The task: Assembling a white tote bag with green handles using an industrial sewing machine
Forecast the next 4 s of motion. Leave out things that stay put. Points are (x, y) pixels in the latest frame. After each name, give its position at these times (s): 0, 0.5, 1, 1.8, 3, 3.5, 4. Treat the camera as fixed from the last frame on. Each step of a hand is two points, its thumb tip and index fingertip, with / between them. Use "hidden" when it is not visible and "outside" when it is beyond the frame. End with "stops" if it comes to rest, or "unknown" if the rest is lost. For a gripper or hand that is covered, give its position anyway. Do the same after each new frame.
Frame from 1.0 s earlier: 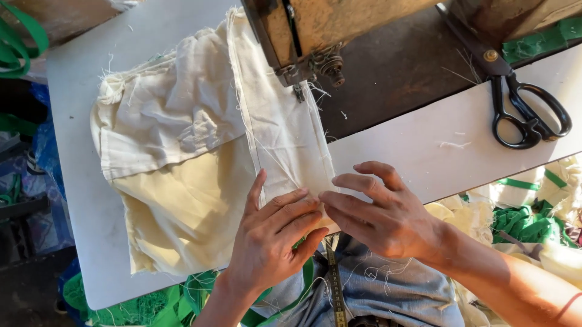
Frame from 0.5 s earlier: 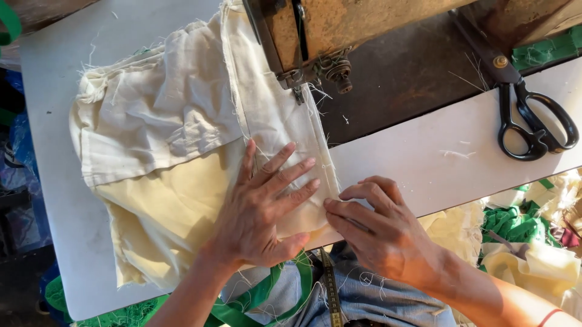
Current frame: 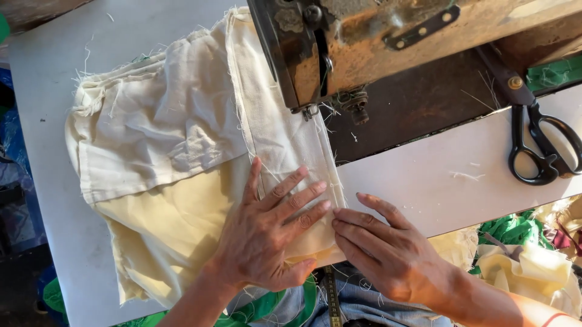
white tote bag with green handles: (202, 165) (190, 127) (184, 100) (166, 85) (159, 75) (161, 78) (113, 240)
left hand: (319, 261)/(331, 206) (308, 213)/(321, 167) (301, 193)/(310, 147) (295, 190)/(308, 147) (285, 158)/(298, 126) (270, 99)/(258, 59) (225, 234)/(213, 185)
right hand: (344, 250)/(337, 237) (333, 191)/(325, 195) (328, 160)/(319, 159) (333, 191)/(310, 135) outside unknown

